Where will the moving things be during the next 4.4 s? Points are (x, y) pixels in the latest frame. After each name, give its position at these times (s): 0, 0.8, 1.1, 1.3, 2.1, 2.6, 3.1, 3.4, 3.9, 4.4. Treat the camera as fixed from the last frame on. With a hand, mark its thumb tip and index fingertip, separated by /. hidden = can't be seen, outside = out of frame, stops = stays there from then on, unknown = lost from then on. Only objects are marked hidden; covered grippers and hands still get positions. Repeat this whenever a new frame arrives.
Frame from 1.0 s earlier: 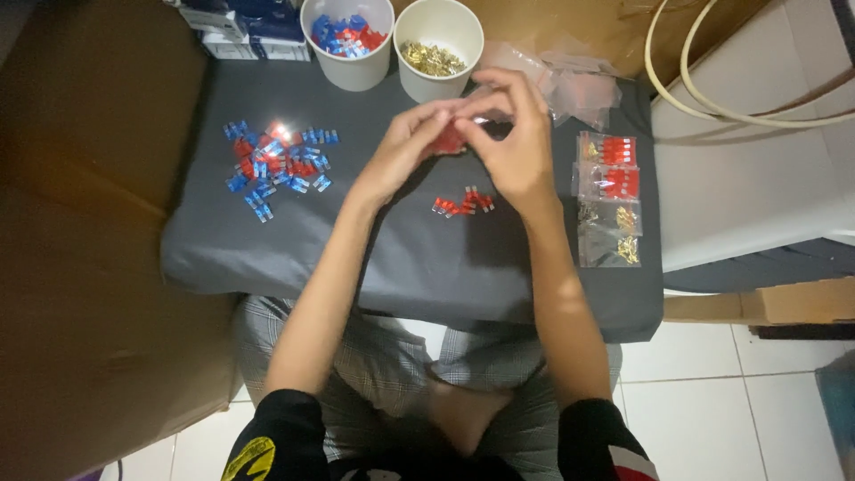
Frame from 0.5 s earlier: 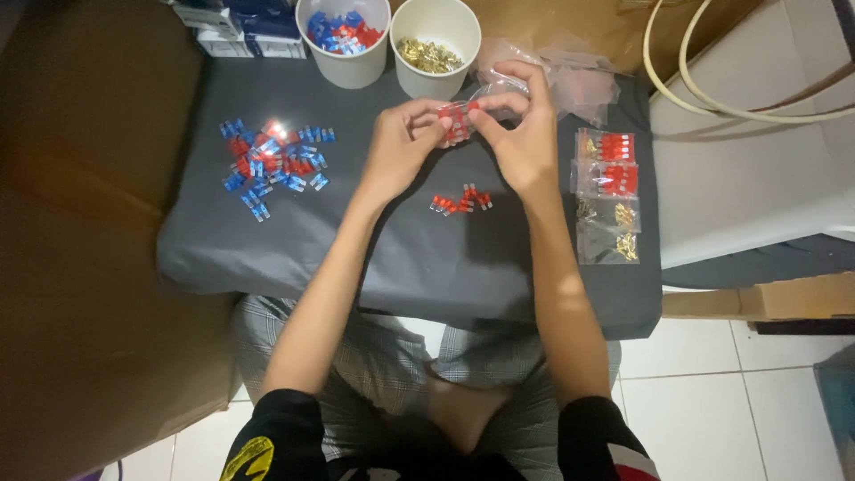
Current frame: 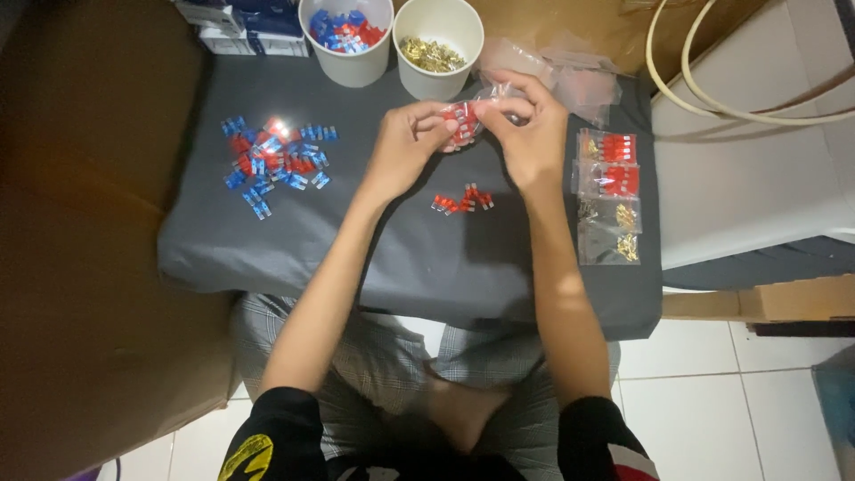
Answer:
small clear plastic bag of red fuses: (466, 119) (466, 119) (460, 125) (452, 154) (427, 128) (445, 111) (461, 105) (467, 106) (459, 104) (429, 140)
left hand: (458, 124)/(466, 115) (458, 126)/(465, 114) (439, 101)/(465, 123) (434, 100)/(462, 145) (386, 83)/(457, 103) (407, 93)/(443, 84) (444, 104)/(445, 106) (460, 110)/(454, 104) (449, 108)/(451, 99) (395, 85)/(474, 108)
right hand: (476, 105)/(490, 74) (474, 111)/(494, 80) (474, 106)/(484, 73) (460, 116)/(456, 89) (438, 133)/(432, 135) (454, 120)/(454, 117) (459, 119)/(463, 112) (458, 121)/(470, 112) (457, 117)/(464, 105) (436, 153)/(433, 141)

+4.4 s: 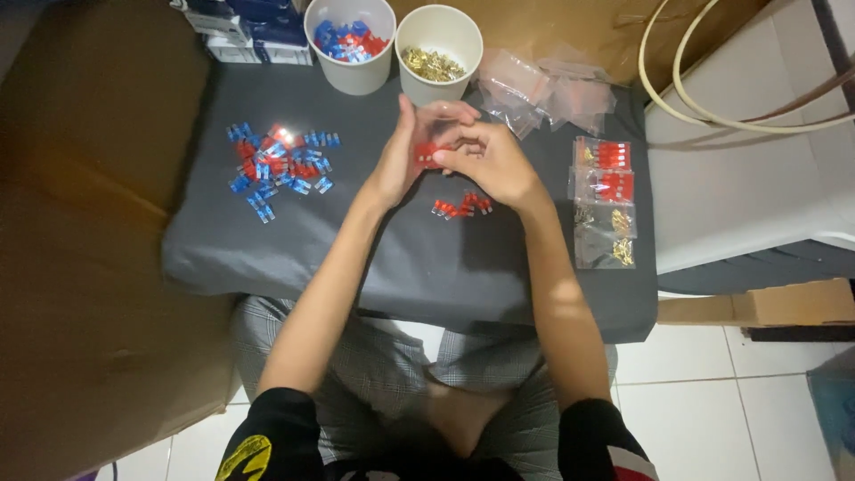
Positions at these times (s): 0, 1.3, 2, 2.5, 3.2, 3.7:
small clear plastic bag of red fuses: (430, 146) (419, 134) (429, 145) (437, 166) (438, 169) (436, 176)
red blade fuse: (469, 200) (468, 197) (472, 96) (456, 124) hidden hidden
left hand: (398, 93)/(474, 115) (372, 84)/(442, 102) (397, 88)/(463, 124) (433, 108)/(480, 152) (440, 114)/(484, 145) (443, 117)/(476, 135)
right hand: (437, 159)/(434, 147) (467, 202)/(465, 195) (482, 100)/(475, 97) (467, 121)/(462, 122) (457, 136)/(459, 147) (450, 180)/(452, 171)

